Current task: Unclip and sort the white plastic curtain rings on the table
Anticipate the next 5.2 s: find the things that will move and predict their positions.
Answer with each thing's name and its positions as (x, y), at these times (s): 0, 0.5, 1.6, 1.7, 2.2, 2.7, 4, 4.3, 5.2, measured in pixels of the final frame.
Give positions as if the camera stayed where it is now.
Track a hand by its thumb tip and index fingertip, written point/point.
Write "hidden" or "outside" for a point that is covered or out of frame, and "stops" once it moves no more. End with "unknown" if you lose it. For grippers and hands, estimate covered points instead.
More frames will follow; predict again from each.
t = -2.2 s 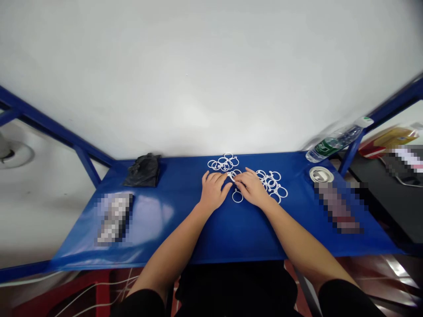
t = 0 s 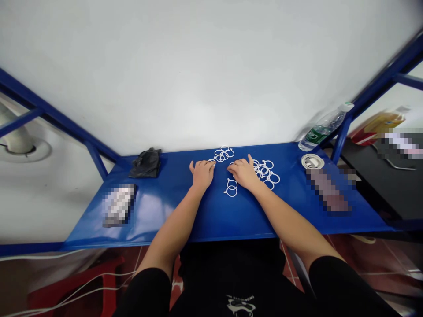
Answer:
white plastic curtain ring: (207, 158) (206, 161) (225, 170) (225, 171) hidden hidden hidden hidden hidden
white plastic curtain ring: hidden hidden hidden hidden hidden hidden hidden (218, 158) (223, 166)
left hand: (213, 165)/(216, 163) (210, 160)/(210, 157) (226, 169)/(225, 171) (225, 169)/(225, 170) (212, 167)/(213, 162) (212, 167)/(210, 169) (223, 167)/(223, 161) (224, 169)/(225, 160) (222, 167)/(224, 165)
right hand: (231, 169)/(227, 171) (234, 163)/(230, 162) (227, 170)/(222, 168) (228, 170)/(223, 167) (222, 182)/(219, 173) (225, 178)/(222, 174) (228, 171)/(224, 166) (225, 176)/(223, 171) (227, 171)/(223, 160)

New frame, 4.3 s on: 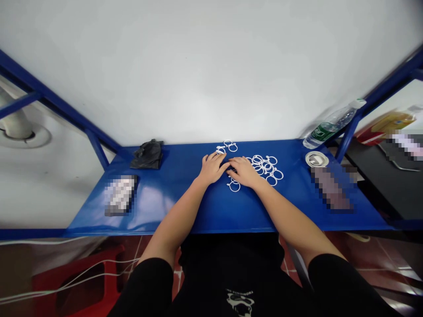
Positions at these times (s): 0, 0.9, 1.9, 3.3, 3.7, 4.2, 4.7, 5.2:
white plastic curtain ring: hidden (228, 144) (228, 144) (228, 144) (228, 144) (228, 152) (229, 155) (231, 158)
white plastic curtain ring: (233, 148) (233, 148) (233, 148) (233, 148) (233, 147) (234, 154) (239, 151) (240, 154)
white plastic curtain ring: (221, 152) (226, 160) (230, 161) (235, 162) (229, 167) hidden hidden hidden
left hand: (227, 163)/(228, 154) (225, 161)/(227, 159) (228, 163)/(222, 149) (233, 165)/(235, 168) (228, 162)/(229, 162) (224, 163)/(223, 157) (222, 163)/(220, 165) (224, 163)/(225, 163)
right hand: (227, 171)/(225, 165) (230, 165)/(227, 154) (233, 161)/(229, 157) (236, 159)/(230, 154) (231, 144)/(230, 140) (231, 155)/(230, 155) (240, 158)/(239, 158) (239, 160)/(239, 160)

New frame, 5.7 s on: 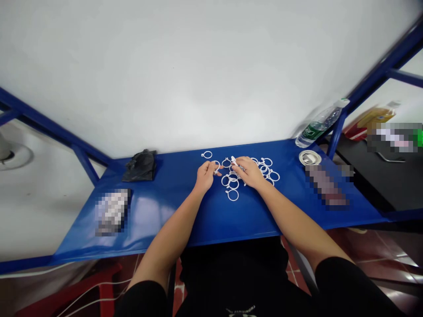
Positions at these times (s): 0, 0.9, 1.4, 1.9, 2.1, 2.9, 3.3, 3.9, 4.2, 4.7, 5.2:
white plastic curtain ring: (215, 166) (214, 161) (216, 160) (216, 160) (216, 159) (215, 160) (216, 159) (218, 161) (218, 161) (223, 162) (225, 169)
left hand: (214, 160)/(217, 169) (218, 165)/(217, 159) (221, 165)/(218, 161) (220, 164)/(215, 161) (219, 164)/(213, 159) (220, 165)/(213, 158) (220, 165)/(214, 160) (219, 167)/(216, 164) (219, 168)/(216, 167) (223, 171)/(222, 166) (225, 171)/(223, 166)
right hand: (232, 167)/(231, 167) (237, 165)/(233, 162) (239, 162)/(236, 165) (240, 161)/(236, 157) (240, 162)/(237, 159) (236, 165)/(234, 162) (238, 167)/(232, 166) (232, 168)/(229, 166) (225, 178)/(225, 167) (225, 177)/(226, 165) (229, 178)/(230, 173)

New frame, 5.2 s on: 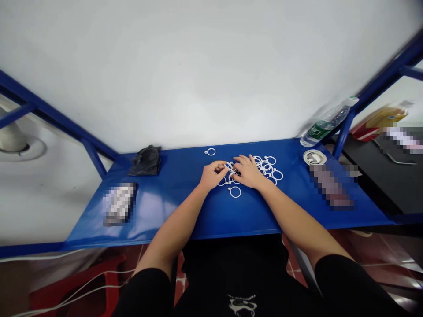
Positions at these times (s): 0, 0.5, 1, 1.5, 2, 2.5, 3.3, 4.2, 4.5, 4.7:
white plastic curtain ring: (211, 151) (211, 151) (211, 151) (211, 151) (211, 151) (211, 151) (211, 151) (211, 160) (219, 162) (223, 164)
left hand: (227, 168)/(227, 163) (226, 167)/(227, 162) (225, 169)/(230, 164) (228, 169)/(231, 164) (226, 168)/(229, 160) (226, 168)/(226, 166) (228, 165)/(227, 170) (215, 160)/(217, 156) (217, 165)/(222, 160) (220, 165)/(221, 165)
right hand: (231, 175)/(233, 170) (236, 174)/(233, 173) (234, 174)/(227, 167) (231, 176)/(226, 165) (230, 177)/(223, 164) (230, 169)/(226, 165) (233, 166)/(231, 167) (231, 171)/(228, 170) stops

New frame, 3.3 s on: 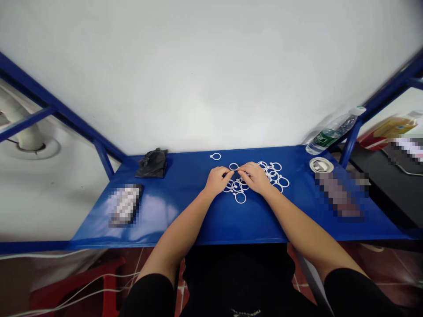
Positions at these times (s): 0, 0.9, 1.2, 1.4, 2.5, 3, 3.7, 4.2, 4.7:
white plastic curtain ring: (216, 157) (217, 165) (224, 168) (228, 170) (233, 170) (233, 170) (226, 167) (228, 168) (226, 173)
pile of white curtain rings: (272, 175) (272, 175) (272, 175) (272, 175) (272, 175) (272, 175) (272, 175) (259, 177) (247, 181)
left hand: (233, 171)/(232, 176) (220, 165)/(222, 162) (221, 170)/(227, 166) (225, 170)/(226, 171) (232, 172)/(230, 171) (231, 171)/(230, 172) (221, 164)/(220, 167) (223, 165)/(224, 168) (225, 166)/(225, 166)
right hand: (239, 172)/(236, 172) (236, 176)/(233, 175) (236, 176)/(234, 175) (236, 176)/(234, 175) (235, 177)/(232, 177) (235, 177)/(232, 177) (238, 173)/(234, 166) (257, 164)/(260, 157) (251, 164)/(247, 156)

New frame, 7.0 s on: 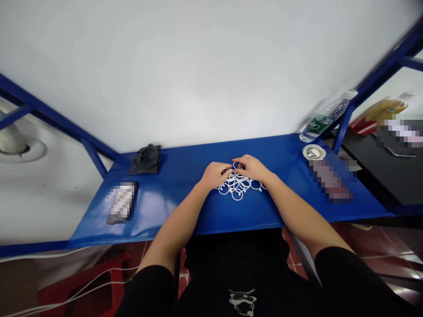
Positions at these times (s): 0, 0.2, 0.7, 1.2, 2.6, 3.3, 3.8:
white plastic curtain ring: hidden hidden hidden (231, 167) (228, 162) (221, 155) (218, 154)
left hand: (231, 170)/(233, 168) (230, 168)/(231, 166) (231, 172)/(232, 168) (231, 168)/(233, 162) (226, 169)/(229, 163) (223, 161)/(224, 160) (218, 160)/(220, 159)
right hand: (234, 170)/(230, 161) (235, 168)/(231, 161) (235, 169)/(233, 165) (233, 166)/(231, 168) (232, 170)/(227, 167) (254, 148)/(251, 147) (245, 156)/(244, 154)

